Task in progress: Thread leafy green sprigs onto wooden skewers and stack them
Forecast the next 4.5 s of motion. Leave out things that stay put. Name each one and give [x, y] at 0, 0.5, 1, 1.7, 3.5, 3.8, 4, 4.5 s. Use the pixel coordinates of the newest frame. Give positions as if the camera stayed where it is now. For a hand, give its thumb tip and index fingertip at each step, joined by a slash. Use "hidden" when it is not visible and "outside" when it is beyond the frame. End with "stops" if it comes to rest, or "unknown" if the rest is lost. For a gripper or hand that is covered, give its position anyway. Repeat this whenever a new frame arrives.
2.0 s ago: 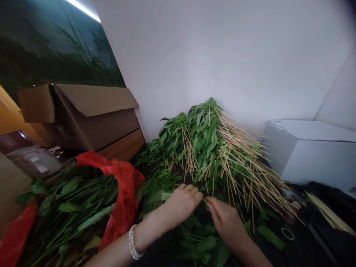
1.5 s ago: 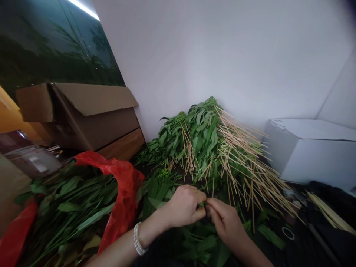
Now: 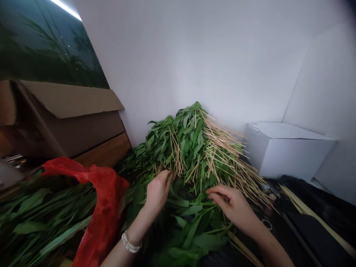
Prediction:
leafy green sprig: [195, 209] [188, 205] [187, 188] [185, 196] [188, 207] [187, 208] [185, 212] [187, 212]
bunch of plucked green leaves: hidden hidden hidden hidden hidden outside [163, 220] [133, 230]
left hand: [170, 176]/[171, 175] [154, 181]/[158, 182] [157, 186]/[162, 186] [174, 193]/[179, 188] unknown
right hand: [212, 193]/[206, 195] [204, 205]/[199, 208] [202, 193]/[203, 193] [197, 200]/[196, 198] [196, 203]/[197, 202] [196, 203]/[197, 204] [195, 205]/[196, 204] [192, 210]/[191, 206]

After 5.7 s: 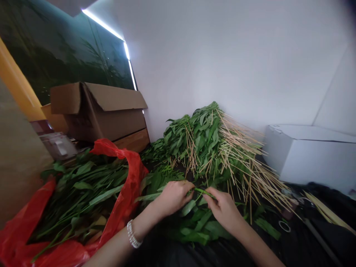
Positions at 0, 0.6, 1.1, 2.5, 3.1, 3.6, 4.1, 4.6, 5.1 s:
leafy green sprig: [199, 193] [197, 192] [197, 196] [199, 188] [200, 189] [202, 193] [203, 192] [210, 184] [207, 189]
bunch of plucked green leaves: [156, 197] [162, 192] [171, 190] [166, 203] [167, 195] [164, 192] [180, 196] [177, 197] [166, 189]
left hand: [193, 192]/[194, 193] [170, 167]/[173, 172] [189, 189]/[189, 186] [168, 169]/[167, 174] [195, 192]/[200, 190] [200, 200]/[199, 199] [200, 196]/[201, 199] [176, 163]/[175, 164] [177, 163]/[175, 158]
right hand: [204, 195]/[204, 201] [208, 192]/[205, 196] [207, 193]/[204, 194] [208, 189]/[206, 185] [205, 195]/[202, 185] [207, 199]/[201, 198] [206, 193]/[206, 204] [215, 182]/[211, 190] [208, 189]/[203, 196]

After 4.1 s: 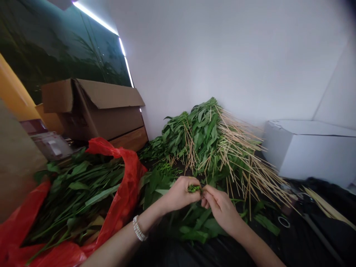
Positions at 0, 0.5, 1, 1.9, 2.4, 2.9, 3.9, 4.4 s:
leafy green sprig: [201, 191] [208, 182] [205, 187] [203, 192] hidden hidden hidden hidden
leafy green sprig: [201, 218] [201, 218] [201, 218] [201, 218] [207, 207] [196, 190] [187, 185] [188, 188]
bunch of plucked green leaves: [178, 194] [174, 195] [164, 188] [160, 188] stops
left hand: [198, 194]/[199, 197] [174, 161]/[172, 163] [175, 161]/[173, 156] [203, 195]/[206, 184] unknown
right hand: [204, 191]/[204, 203] [213, 180]/[209, 188] [206, 187]/[201, 194] [203, 196]/[203, 192] [231, 194]/[221, 198] [210, 185]/[204, 189] [202, 192]/[199, 193] [206, 188]/[205, 189]

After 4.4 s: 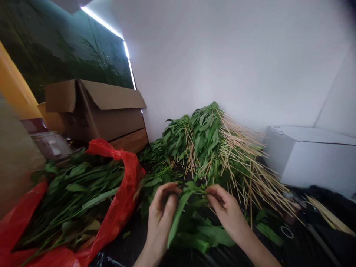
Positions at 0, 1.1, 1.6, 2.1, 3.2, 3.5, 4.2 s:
leafy green sprig: [190, 194] [196, 195] [193, 188] [191, 202] [200, 197] [196, 198] [199, 201]
left hand: [175, 194]/[174, 186] [187, 192]/[190, 195] unknown
right hand: [207, 194]/[206, 195] [206, 198]/[202, 197] [209, 192]/[206, 191] [205, 198]/[204, 200] [212, 196]/[206, 198] [209, 197]/[203, 196] [205, 202]/[200, 206]

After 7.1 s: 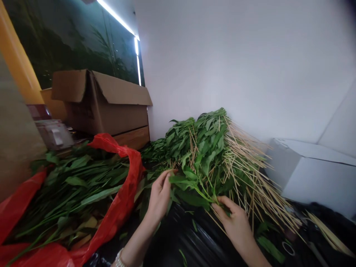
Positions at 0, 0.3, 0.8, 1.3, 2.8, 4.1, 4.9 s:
leafy green sprig: [196, 187] [195, 186] [197, 192] [193, 194] [194, 197] [191, 197] [201, 200]
left hand: [171, 173]/[176, 173] [181, 185]/[183, 182] [198, 203]/[203, 205] [195, 212]/[202, 210] [167, 173]/[169, 175] outside [192, 196]/[196, 193]
right hand: [213, 203]/[212, 204] [215, 204]/[214, 203] [216, 207]/[210, 206] [213, 210]/[207, 208] [213, 206]/[211, 206] [213, 204]/[210, 204] [210, 208]/[209, 211]

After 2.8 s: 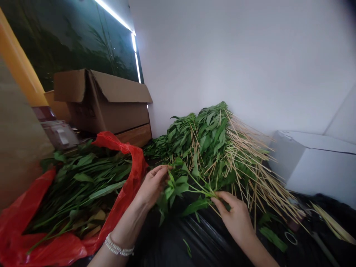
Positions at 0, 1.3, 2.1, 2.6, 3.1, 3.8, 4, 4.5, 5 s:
leafy green sprig: [196, 190] [193, 190] [202, 192] [203, 196] [196, 201] [205, 200] [205, 202] [200, 197] [200, 197]
left hand: [169, 167]/[170, 169] outside [193, 189]/[198, 185] [199, 200]/[198, 201] [176, 177]/[177, 185] [205, 205]/[204, 204] [202, 204]/[202, 204] [195, 193]/[196, 199] [196, 185]/[194, 189]
right hand: [214, 198]/[212, 198] [215, 196]/[212, 196] [211, 200]/[210, 203] [209, 204]/[206, 204] [209, 203]/[210, 203] [208, 203]/[212, 199] [210, 200]/[210, 202] [208, 207]/[205, 208] [210, 204]/[206, 205]

